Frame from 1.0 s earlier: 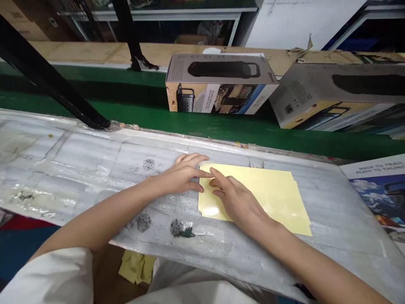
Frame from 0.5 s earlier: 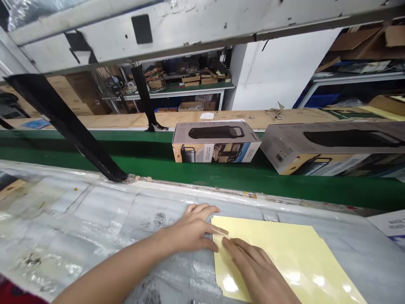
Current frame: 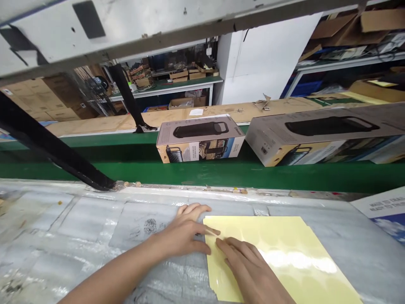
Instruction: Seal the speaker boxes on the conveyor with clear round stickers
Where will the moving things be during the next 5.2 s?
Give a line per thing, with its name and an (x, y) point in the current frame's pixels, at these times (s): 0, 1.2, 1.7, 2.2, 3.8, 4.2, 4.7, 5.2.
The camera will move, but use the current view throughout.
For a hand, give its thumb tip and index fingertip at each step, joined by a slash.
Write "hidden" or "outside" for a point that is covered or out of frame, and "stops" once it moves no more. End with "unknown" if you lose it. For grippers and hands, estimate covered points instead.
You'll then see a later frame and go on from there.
yellow sticker sheets: (275, 260) (251, 235) (251, 235) (251, 235) (251, 235) (263, 256) (268, 255) (270, 256)
speaker box: (199, 139) (193, 137) (191, 139) (188, 143) (178, 139) (177, 142) stops
left hand: (213, 258)/(222, 236) (186, 148)/(186, 138) (184, 148)/(185, 138) (156, 137)/(157, 137) (147, 138)/(141, 135) (216, 223)/(218, 227) (210, 234)/(215, 235) (209, 234)/(221, 242)
right hand: (235, 262)/(214, 239) (195, 142)/(190, 127) (189, 143)/(186, 121) (163, 127)/(167, 125) (217, 171)/(209, 168) (236, 249)/(224, 247) (234, 247)/(221, 249) (257, 251)/(257, 254)

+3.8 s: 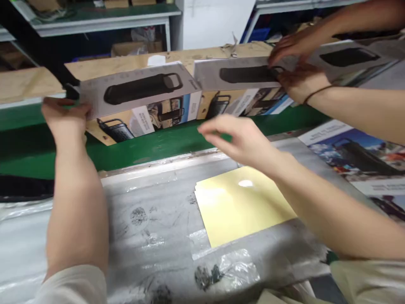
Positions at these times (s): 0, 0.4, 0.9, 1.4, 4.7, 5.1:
yellow sticker sheets: (244, 203) (264, 203) (261, 202) (259, 201) hidden hidden
speaker box: (140, 101) outside stops
speaker box: (244, 86) (244, 86) (244, 86) (244, 86) (145, 130) (136, 133)
left hand: (88, 104)/(72, 99) (213, 190)/(216, 194) (206, 199)/(210, 198) (204, 200)/(215, 201) (83, 98)/(89, 100) (72, 101)/(84, 101)
right hand: (208, 134)/(196, 133) (230, 203)/(219, 205) (228, 202)/(217, 207) (255, 201)/(255, 204) (82, 81)/(77, 54) (84, 90)/(74, 72)

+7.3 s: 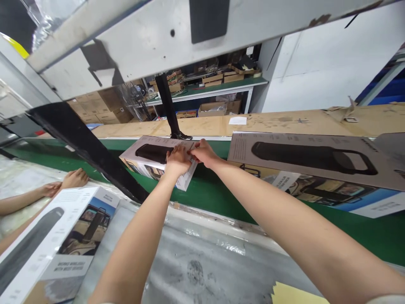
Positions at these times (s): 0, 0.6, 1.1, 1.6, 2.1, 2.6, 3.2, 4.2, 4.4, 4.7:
yellow sticker sheets: (297, 296) (297, 296) (297, 296) outside outside outside outside outside outside outside
speaker box: (159, 160) (160, 161) (155, 159) (160, 167) (166, 178) (166, 178) hidden hidden hidden hidden
right hand: (187, 153)/(192, 147) (181, 158)/(181, 161) outside unknown

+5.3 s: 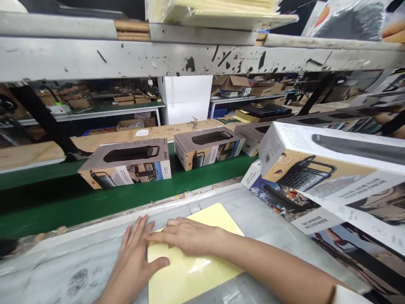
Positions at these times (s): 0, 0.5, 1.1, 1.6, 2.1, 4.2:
yellow sticker sheets: (193, 255) (191, 252) (200, 254) (203, 257) (204, 251) (160, 248)
speaker box: (209, 147) (209, 147) (209, 147) (209, 147) (209, 147) (198, 148)
left hand: (162, 254)/(153, 223) (159, 251)/(152, 222) (165, 258)/(155, 223) (165, 264)/(156, 226) (169, 259)/(161, 225) (171, 151)/(162, 148)
right hand: (170, 242)/(146, 238) (168, 246)/(151, 239) (173, 236)/(159, 230) (172, 241)/(149, 237) (187, 200)/(191, 175) (163, 146)/(146, 139)

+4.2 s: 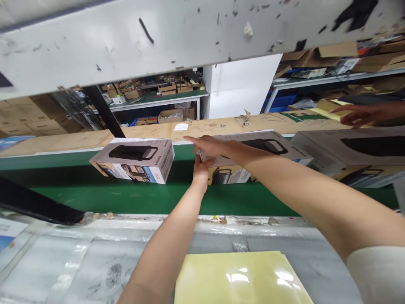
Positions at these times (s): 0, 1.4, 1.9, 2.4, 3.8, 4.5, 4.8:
speaker box: (253, 157) hidden (187, 177) (205, 172) (189, 167) (186, 167) (184, 167)

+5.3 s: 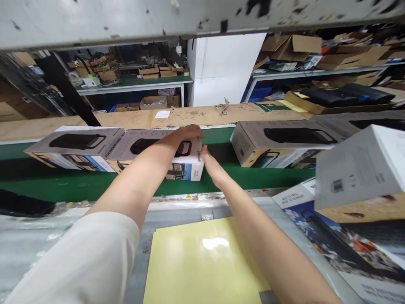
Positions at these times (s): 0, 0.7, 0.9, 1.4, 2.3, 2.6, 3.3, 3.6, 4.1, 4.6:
yellow sticker sheets: (202, 263) (200, 247) (199, 251) (210, 249) (212, 251) (212, 253) (212, 253) (212, 251) (208, 259) (206, 255)
speaker box: (157, 155) (147, 166) stops
right hand: (200, 145)/(194, 149) (236, 276)/(228, 253) (231, 290)/(224, 261) (231, 303)/(222, 265) (193, 277)/(194, 290) (195, 280)/(192, 290) (195, 290)/(190, 295) (198, 295)/(204, 301) (191, 261)/(169, 244) (193, 261)/(170, 248)

